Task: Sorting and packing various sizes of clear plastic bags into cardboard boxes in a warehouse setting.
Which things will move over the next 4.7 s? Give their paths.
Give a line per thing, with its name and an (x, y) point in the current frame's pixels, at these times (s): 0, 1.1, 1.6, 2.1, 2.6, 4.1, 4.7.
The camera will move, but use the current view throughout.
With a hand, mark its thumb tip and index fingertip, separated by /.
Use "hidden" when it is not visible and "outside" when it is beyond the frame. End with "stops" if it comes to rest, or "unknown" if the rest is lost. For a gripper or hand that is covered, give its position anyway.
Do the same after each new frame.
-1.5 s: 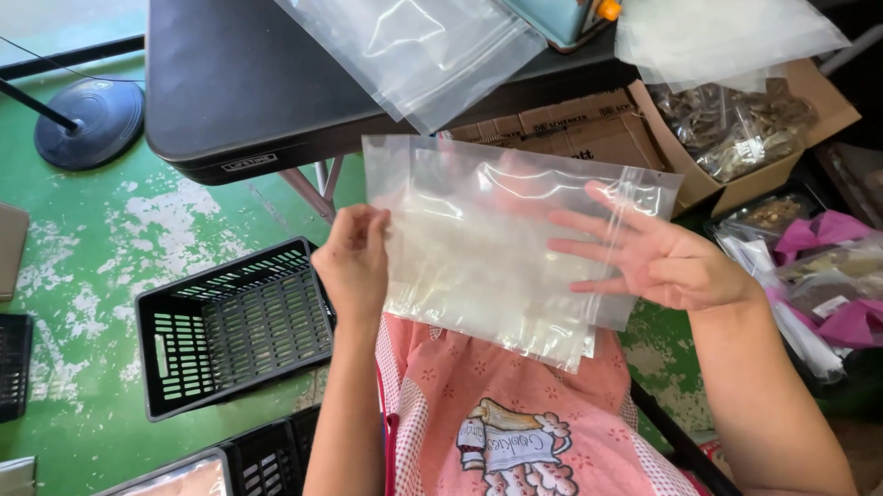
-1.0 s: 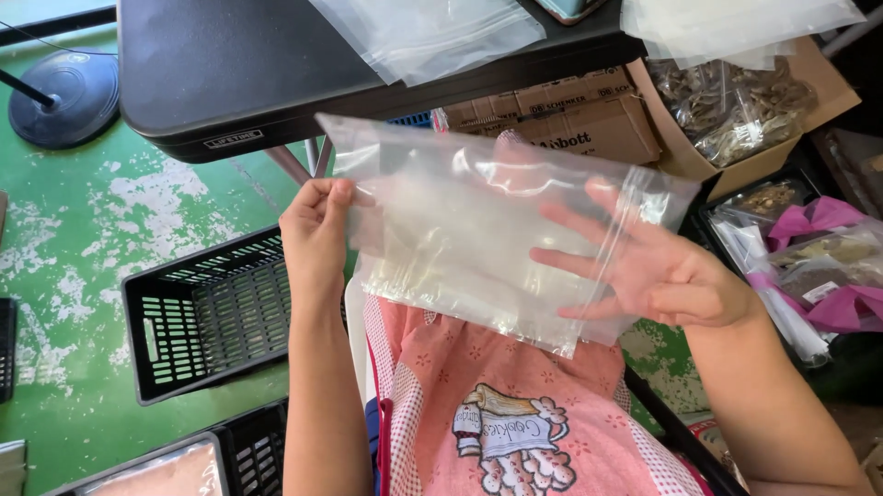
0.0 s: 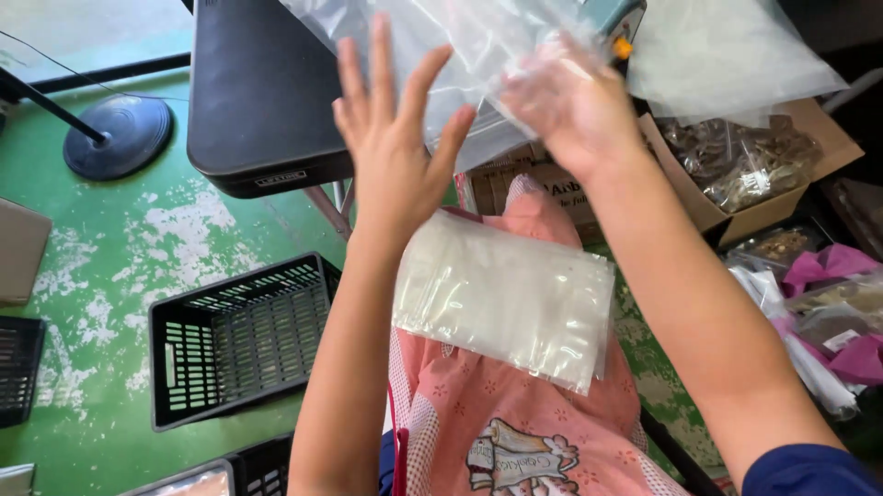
clear zip bag: (462, 62) (410, 13) (415, 26) (411, 31) (415, 35) (418, 79) (418, 79)
clear zip bag: (504, 296) (504, 296) (504, 296) (504, 296) (504, 296) (508, 298) (495, 272)
left hand: (470, 109)/(449, 55) outside outside (430, 5)/outside (429, 3)/outside (445, 291)/(412, 257) (410, 224)/(420, 228)
right hand: (532, 60)/(549, 37) (441, 140)/(445, 83) (433, 110)/(434, 52) (444, 131)/(446, 62) (439, 121)/(443, 56) (531, 289)/(543, 251) (522, 236)/(516, 216)

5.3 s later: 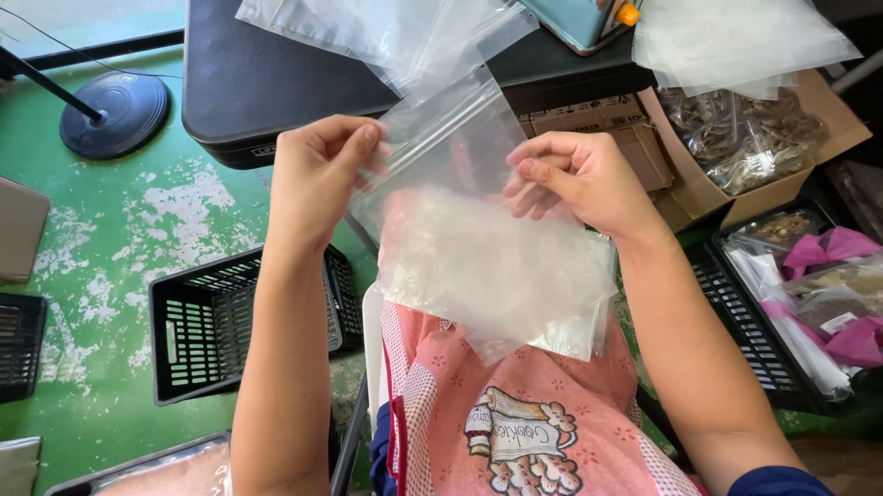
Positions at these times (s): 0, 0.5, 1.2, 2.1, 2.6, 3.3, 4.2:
clear zip bag: (476, 207) (478, 203) (499, 235) (490, 227) (511, 166) (489, 173) (455, 201)
left hand: (375, 132)/(388, 129) (408, 158)/(417, 156) (467, 170)/(467, 177) (464, 172)/(463, 175) (436, 172)/(392, 133) (398, 208)/(373, 192) (343, 188)/(349, 191)
right hand: (522, 166)/(510, 163) (517, 165)/(555, 79) (468, 190)/(486, 183) (484, 184)/(496, 195) (564, 148)/(558, 151) (611, 145)/(608, 159) (544, 200)/(542, 178)

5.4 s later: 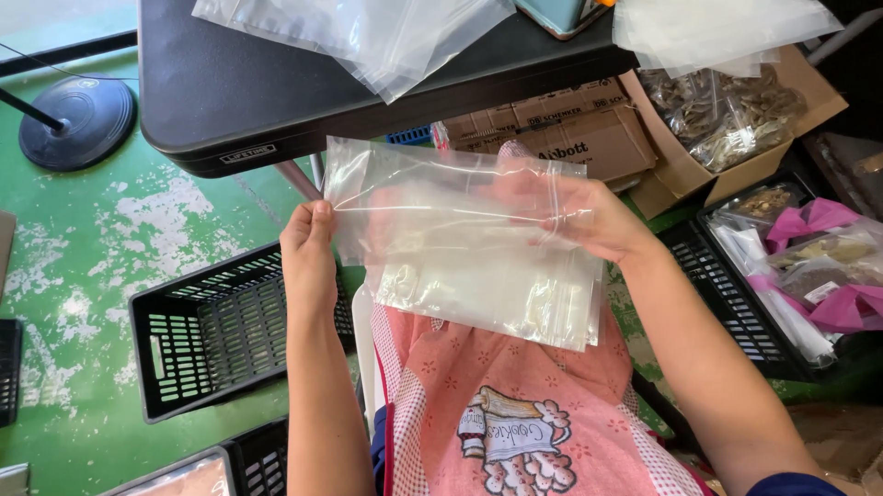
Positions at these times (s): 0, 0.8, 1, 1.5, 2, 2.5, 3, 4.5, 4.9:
clear zip bag: (455, 207) (471, 215) (475, 204) (438, 91) outside outside stops
clear zip bag: hidden hidden hidden (493, 265) (493, 265) (499, 257) (483, 253) (616, 125) (801, 6)
left hand: (317, 202)/(335, 216) (334, 217)/(349, 225) (351, 217)/(358, 238) (259, 197)/(226, 189) (441, 96)/(398, 23) (429, 257)/(390, 234) (377, 237)/(377, 238) (345, 175)/(344, 162) (667, 107)/(729, 29)
right hand: (540, 225)/(520, 180) (613, 153)/(557, 187) (596, 168)/(574, 178) (565, 125)/(594, 100) outside/(474, 9) (519, 258)/(521, 212) (517, 248)/(528, 208) (704, 177)/(715, 141) (826, 69)/(863, 37)

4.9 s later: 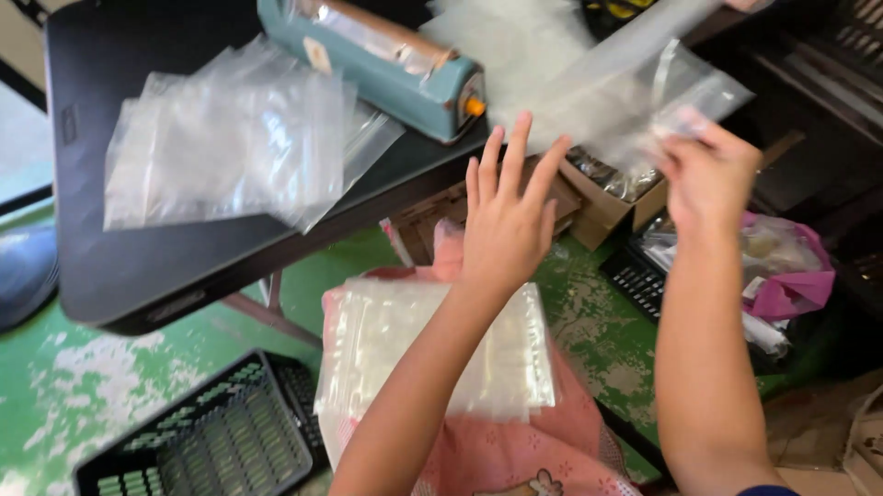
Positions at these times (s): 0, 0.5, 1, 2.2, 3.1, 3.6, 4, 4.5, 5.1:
clear zip bag: (628, 96) (619, 80) (548, 81) (564, 119) (564, 119) hidden hidden hidden hidden
clear zip bag: (441, 347) (441, 347) (441, 347) (438, 350) (508, 270) (546, 59) (565, 120) stops
clear zip bag: hidden hidden hidden hidden (448, 353) (448, 353) (448, 353) (446, 344) (421, 337)
left hand: (543, 202)/(564, 143) (479, 59)/outside (526, 111)/(538, 80) (353, 354)/(343, 357) (327, 317)/(349, 316) (479, 279)/(492, 284) (381, 307)/(372, 328) (358, 359)/(343, 361) (296, 338)/(300, 331)
right hand: (663, 139)/(681, 111) (681, 109)/(687, 89) (604, 98)/(602, 70) (484, 344)/(483, 298) (614, 254)/(608, 236) (658, 77)/(671, 63) (592, 198)/(596, 175) (484, 339)/(487, 294) (500, 298)/(494, 284)

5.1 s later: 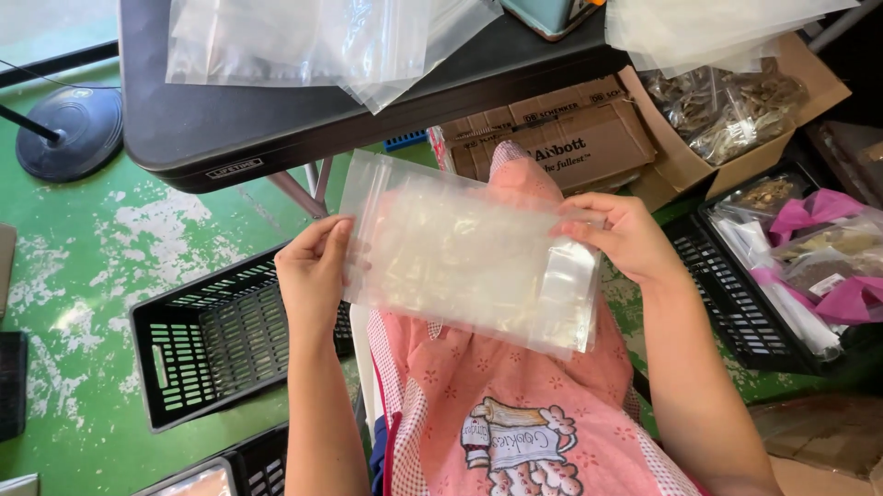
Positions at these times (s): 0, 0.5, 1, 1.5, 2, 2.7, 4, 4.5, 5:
clear zip bag: (472, 251) (483, 135) (531, 197) (555, 172) (713, 118) (699, 23) stops
clear zip bag: hidden hidden hidden hidden (497, 263) (497, 263) (478, 251) (457, 226) (273, 185)
left hand: (346, 225)/(350, 219) (404, 219)/(395, 181) (456, 231)/(464, 199) (463, 285)/(472, 246) (475, 260)/(479, 239) (581, 119)/(563, 147) (364, 218)/(372, 221) (395, 235)/(399, 220) (189, 177)/(198, 166)
right hand: (563, 229)/(558, 213) (595, 200)/(601, 187) (572, 239)/(568, 202) (603, 213)/(603, 179) (708, 167)/(725, 137) (705, 185)/(697, 150) (520, 231)/(517, 216) (539, 216)/(524, 193) (528, 222)/(513, 202)

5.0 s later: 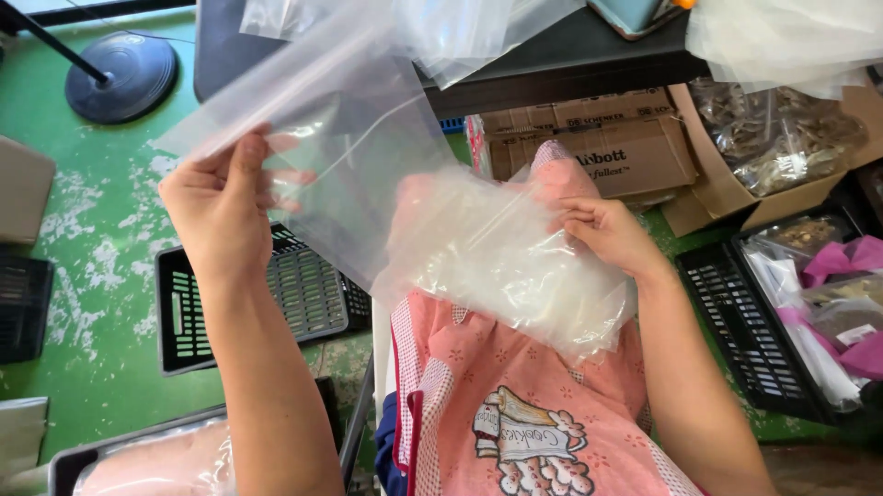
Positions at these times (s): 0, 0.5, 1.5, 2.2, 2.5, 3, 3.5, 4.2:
clear zip bag: (379, 21) (379, 21) (379, 21) (379, 21) (379, 21) outside (415, 28) outside
clear zip bag: (338, 152) (394, 172) (644, 177) outside outside outside stops
teal heat sealer: (635, 15) (635, 15) (635, 15) (635, 15) (635, 15) (635, 15) (635, 15) outside
left hand: (258, 132)/(267, 122) (317, 142)/(322, 133) (604, 129)/(573, 94) outside (810, 14)/outside (512, 85)/(461, 34) (470, 108)/(450, 15) (481, 20)/outside
right hand: (568, 228)/(555, 206) (566, 231)/(550, 206) (709, 226)/(758, 152) (875, 19)/outside (782, 29)/outside (645, 100)/(655, 57) (532, 138)/(534, 94) (619, 18)/outside

